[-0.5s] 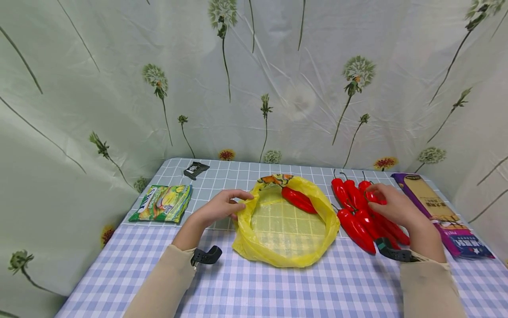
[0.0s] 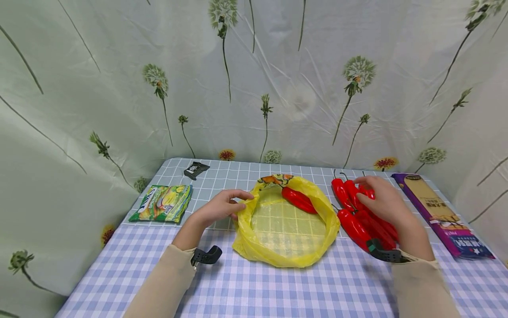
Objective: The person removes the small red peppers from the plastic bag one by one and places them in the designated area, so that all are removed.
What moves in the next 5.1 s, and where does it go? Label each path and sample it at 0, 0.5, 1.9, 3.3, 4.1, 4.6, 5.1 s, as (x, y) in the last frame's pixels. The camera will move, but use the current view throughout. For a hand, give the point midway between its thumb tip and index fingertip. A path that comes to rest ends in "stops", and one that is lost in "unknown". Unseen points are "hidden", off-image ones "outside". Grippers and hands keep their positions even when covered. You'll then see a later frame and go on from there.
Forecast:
small red pepper: (298, 200) (298, 200) (298, 200) (293, 213) (292, 212) (309, 197) (346, 184)
right hand: (354, 191) (337, 185) (292, 202) (288, 219) (288, 215) (302, 197) (341, 182)

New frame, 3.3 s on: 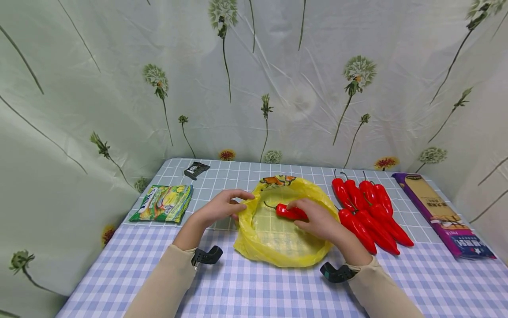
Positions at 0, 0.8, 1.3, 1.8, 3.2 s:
small red pepper: (293, 213) (292, 212) (310, 197) (347, 184) (396, 205)
left hand: (249, 204) (248, 203) (247, 203) (246, 201) (231, 182)
right hand: (289, 219) (288, 215) (303, 197) (342, 182) (395, 196)

